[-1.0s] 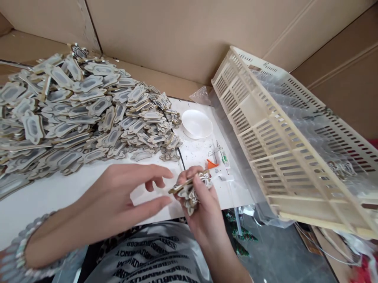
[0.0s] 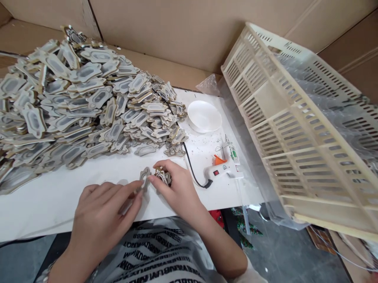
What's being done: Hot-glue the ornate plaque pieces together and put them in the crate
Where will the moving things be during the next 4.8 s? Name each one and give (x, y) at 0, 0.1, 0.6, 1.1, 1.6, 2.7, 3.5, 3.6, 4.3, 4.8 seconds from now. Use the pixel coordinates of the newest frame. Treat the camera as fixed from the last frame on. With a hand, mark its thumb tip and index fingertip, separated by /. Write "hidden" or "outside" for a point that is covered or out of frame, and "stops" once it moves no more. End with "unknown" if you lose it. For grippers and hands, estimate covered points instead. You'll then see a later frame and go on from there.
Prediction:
ornate plaque piece: (144, 176) (143, 177) (143, 177) (139, 177) (134, 178) (133, 176) (136, 179) (136, 180) (139, 178) (139, 175)
ornate plaque piece: hidden hidden hidden hidden hidden (187, 169) (186, 170) (186, 171) (184, 177) (182, 178)
left hand: (139, 191)/(143, 184) (146, 194)/(147, 192) (151, 199)/(157, 196) (146, 197)/(151, 192) (145, 196)/(151, 191) (153, 206)/(162, 188) (139, 207)/(155, 197) (136, 207)/(154, 197) (136, 197)/(145, 190) (136, 193)/(147, 184)
right hand: (149, 176)/(152, 170) (147, 176)/(148, 173) (147, 173)/(145, 171) (159, 175)/(154, 173) (167, 190)/(161, 188) (177, 187)/(176, 176) (176, 194)/(180, 179) (178, 193)/(181, 180) (174, 194)/(176, 184) (184, 193)/(183, 183)

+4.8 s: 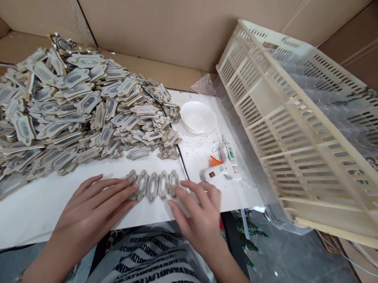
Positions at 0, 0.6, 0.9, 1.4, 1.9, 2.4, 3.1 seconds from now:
white hot glue gun: (223, 170) (229, 167) (242, 171) (276, 181) (296, 157) (251, 149) (213, 148)
left hand: (127, 199)/(138, 190) (208, 174)/(219, 164) (215, 177)/(222, 179) (234, 188)/(237, 188) (177, 170)/(181, 165) (155, 195)/(163, 171) (188, 178)/(176, 156)
right hand: (175, 198)/(175, 188) (229, 235)/(222, 236) (220, 235)/(214, 235) (239, 183)/(239, 157) (256, 151)/(253, 139) (218, 156)/(219, 162) (186, 162)/(188, 155)

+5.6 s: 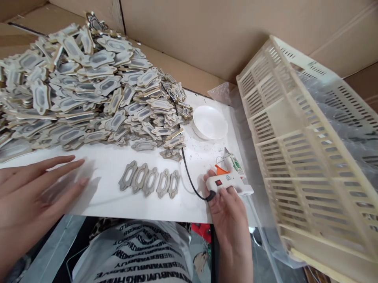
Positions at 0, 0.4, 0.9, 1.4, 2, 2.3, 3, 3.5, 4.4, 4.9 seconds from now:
white hot glue gun: (230, 179) (226, 180) (222, 180) stops
stack of translucent oval inserts: hidden hidden hidden hidden (122, 168) (126, 166) (128, 169) (135, 183) (133, 182) (134, 185)
right hand: (221, 184)/(218, 171) (222, 197)/(225, 184) (223, 202)/(230, 189) (224, 210)/(243, 196) (134, 183)/(133, 165) (129, 181)/(125, 173) (123, 190)/(115, 190) (119, 198)/(140, 155) (136, 188)/(131, 164) (137, 189)/(133, 167)

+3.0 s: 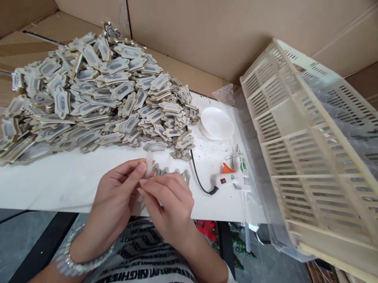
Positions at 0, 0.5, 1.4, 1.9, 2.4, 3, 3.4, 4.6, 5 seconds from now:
stack of translucent oval inserts: (148, 167) (157, 181) (153, 180) (154, 183) (155, 183) hidden hidden (155, 189) (146, 188)
left hand: (155, 164)/(151, 169) (159, 176)/(158, 177) (166, 178)/(168, 168) (165, 183)/(170, 164) (166, 180)/(173, 174) (162, 185)/(168, 179) (156, 181)/(167, 170) (159, 186)/(167, 165) (158, 188)/(162, 168)
right hand: (144, 188)/(139, 187) (143, 195)/(164, 155) (155, 186)/(152, 163) (156, 186)/(153, 166) (156, 187)/(156, 161) (153, 189)/(144, 176) (154, 192)/(144, 184) (155, 196)/(158, 202) (152, 201)/(155, 203)

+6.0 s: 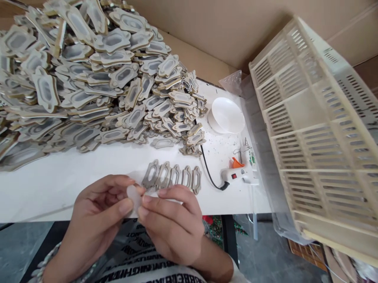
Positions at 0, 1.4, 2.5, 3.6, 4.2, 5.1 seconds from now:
left hand: (144, 201)/(132, 186) (133, 194)/(125, 185) (131, 193)/(119, 180) (130, 195)/(119, 186) (132, 198)/(121, 187) (131, 201)/(125, 188)
right hand: (147, 220)/(137, 217) (143, 206)/(142, 193) (171, 178)/(165, 180) (142, 202)/(132, 197) (185, 180)/(182, 182) (176, 181)/(174, 177)

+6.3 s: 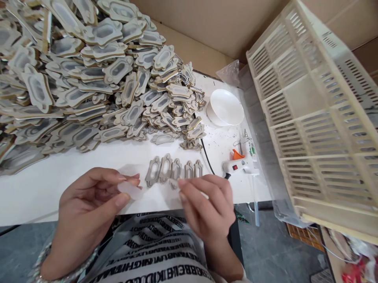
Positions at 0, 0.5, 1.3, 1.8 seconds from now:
left hand: (133, 192)/(119, 181) (133, 193)/(130, 185) (138, 192)/(126, 180) (135, 192)/(119, 178)
right hand: (184, 188)/(175, 188) (194, 175)/(191, 176) (162, 199)/(161, 191) (164, 203)/(154, 200)

